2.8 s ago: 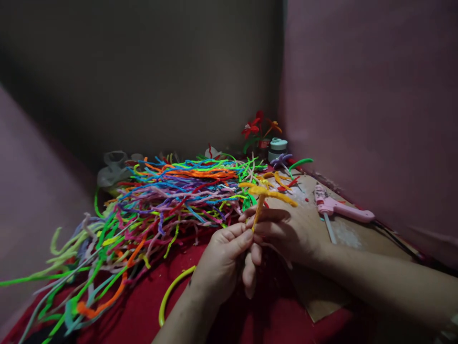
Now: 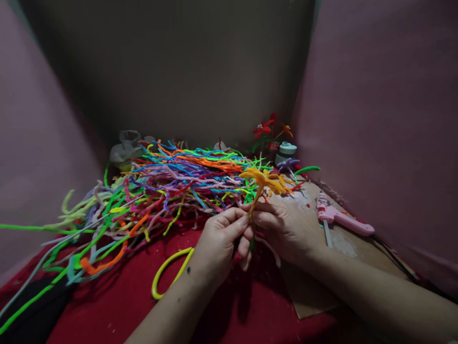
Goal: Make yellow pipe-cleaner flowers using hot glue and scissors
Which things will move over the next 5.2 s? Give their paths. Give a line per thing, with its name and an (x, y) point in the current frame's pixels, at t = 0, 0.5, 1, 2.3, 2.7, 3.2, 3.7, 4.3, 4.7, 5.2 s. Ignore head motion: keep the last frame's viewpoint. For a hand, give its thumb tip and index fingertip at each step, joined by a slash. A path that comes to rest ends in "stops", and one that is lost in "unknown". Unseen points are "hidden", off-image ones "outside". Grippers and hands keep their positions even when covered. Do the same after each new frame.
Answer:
yellow pipe-cleaner flower: (262, 182) (268, 185) (273, 191) (278, 188) (273, 186) (274, 185) (276, 185) (270, 185) (266, 181) (271, 183)
left hand: (251, 217)/(252, 232) (251, 220)/(256, 239) (247, 220)/(252, 226) (250, 223)/(258, 219) (253, 219)/(249, 223) (255, 218)/(254, 222) (255, 224)/(254, 228) (247, 222)/(252, 227) (253, 219)/(252, 233) (254, 219)/(249, 232)
right hand: (253, 218)/(242, 209) (256, 217)/(246, 211) (251, 219)/(248, 213) (253, 215)/(246, 211) (257, 218)/(253, 210) (254, 223)/(249, 212) (252, 219)/(253, 211) (254, 221)/(251, 218) (255, 218)/(249, 209) (254, 219)/(249, 214)

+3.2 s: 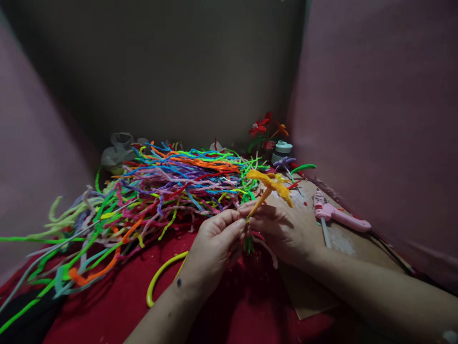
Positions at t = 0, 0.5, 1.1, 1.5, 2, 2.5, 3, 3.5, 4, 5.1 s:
yellow pipe-cleaner flower: (270, 184) (272, 184) (266, 185) (263, 181) (267, 183) (289, 167) (303, 157) (306, 154) (279, 170) (271, 177)
green pipe-cleaner leaf: (248, 241) (248, 241) (248, 241) (248, 241) (248, 241) (248, 241) (251, 208) (224, 190) (254, 163) (257, 180)
left hand: (252, 219)/(251, 224) (253, 225)/(251, 229) (244, 223)/(249, 228) (250, 221)/(249, 234) (251, 220)/(247, 234) (238, 208)/(241, 213) (245, 232)/(246, 222) (233, 215)/(226, 221) (249, 200)/(242, 204) (253, 216)/(247, 213)
right hand: (251, 224)/(246, 213) (249, 220)/(250, 212) (251, 222)/(247, 219) (252, 219)/(245, 210) (251, 220)/(246, 215) (263, 203)/(261, 197) (275, 184)/(272, 181) (280, 185)/(278, 184) (263, 202)/(261, 203) (259, 210)/(253, 212)

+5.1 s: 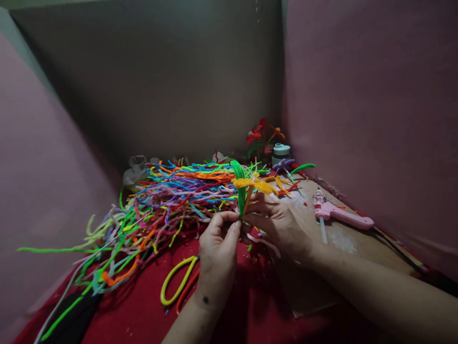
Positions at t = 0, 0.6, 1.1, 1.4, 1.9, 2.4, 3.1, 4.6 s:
yellow pipe-cleaner flower: (254, 185) (253, 184) (254, 184) (257, 184) (258, 189) (255, 188) (258, 191) (267, 187)
green pipe-cleaner leaf: (241, 189) (240, 189) (240, 190) (242, 188) (244, 186) (239, 189) (262, 176) (265, 209)
left hand: (243, 221)/(239, 219) (241, 219)/(240, 220) (243, 222)/(242, 221) (248, 227)/(244, 223) (243, 228)/(246, 223) (243, 225)/(242, 221) (246, 230)/(242, 231) (250, 236)/(250, 244)
right hand: (245, 216)/(240, 218) (246, 215)/(241, 213) (244, 218)/(241, 212) (246, 219)/(245, 213) (245, 218)/(244, 220) (243, 220)/(239, 222) (247, 222)/(240, 216) (249, 231)/(243, 221)

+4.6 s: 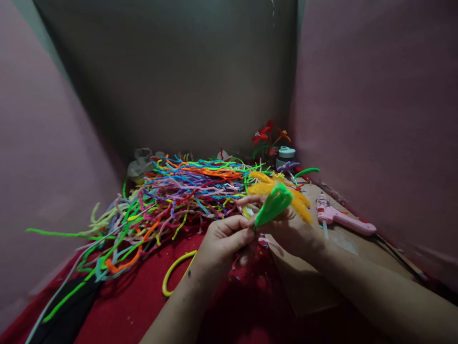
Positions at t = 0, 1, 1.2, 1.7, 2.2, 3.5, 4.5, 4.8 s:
yellow pipe-cleaner flower: (276, 184) (277, 202) (273, 188) (270, 187) (268, 186) (272, 187) (262, 182) (265, 179)
green pipe-cleaner leaf: (273, 205) (256, 189) (255, 185) (255, 188) (255, 194) (290, 200) (249, 184) (251, 185)
left hand: (257, 231)/(256, 239) (253, 239)/(246, 250) (252, 230)/(256, 228) (248, 223)/(250, 236) (255, 228)/(253, 242) (258, 232)/(266, 236) (248, 224)/(248, 234) (252, 226)/(254, 230)
right hand: (256, 226)/(251, 217) (250, 237)/(250, 232) (251, 220)/(249, 213) (251, 219)/(244, 210) (253, 221)/(246, 214) (253, 224)/(248, 211) (250, 223)/(242, 213) (250, 217)/(242, 210)

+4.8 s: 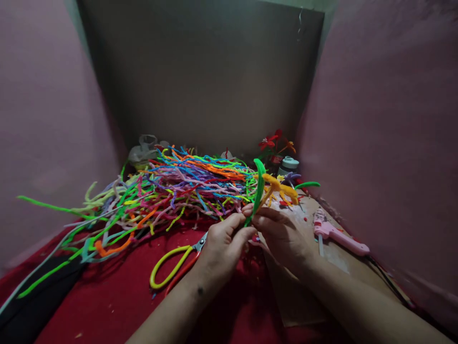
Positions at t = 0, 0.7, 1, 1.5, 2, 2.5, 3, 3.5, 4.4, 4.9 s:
yellow pipe-cleaner flower: (274, 184) (275, 186) (277, 191) (273, 183) (278, 190) (277, 181) (284, 189) (282, 186) (276, 185) (267, 177)
green pipe-cleaner leaf: (260, 187) (261, 189) (282, 178) (282, 198) (288, 205) (282, 191) (273, 191) (264, 188) (274, 196) (274, 193)
left hand: (255, 228)/(256, 233) (256, 229)/(252, 238) (255, 228)/(256, 234) (255, 227)/(254, 240) (244, 230)/(250, 237) (256, 228)/(256, 238) (248, 229)/(252, 230) (256, 228)/(259, 233) (249, 226)/(250, 240) (252, 221)/(249, 235)

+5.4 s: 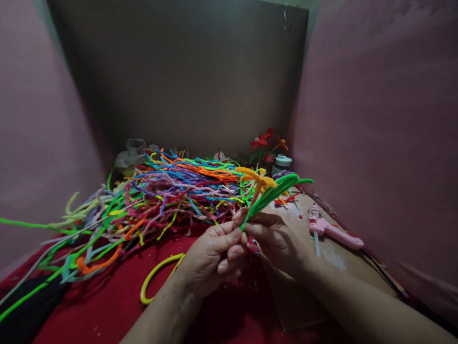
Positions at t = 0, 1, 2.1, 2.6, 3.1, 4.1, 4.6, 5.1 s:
green pipe-cleaner leaf: (272, 194) (252, 199) (243, 206) (239, 186) (246, 184) (245, 184) (241, 188) (251, 197)
right hand: (244, 227)/(236, 220) (244, 223)/(243, 229) (251, 223)/(249, 223) (252, 220)/(250, 221) (253, 217)/(251, 219) (247, 220)/(245, 228) (243, 225)/(243, 225) (247, 225)/(242, 221)

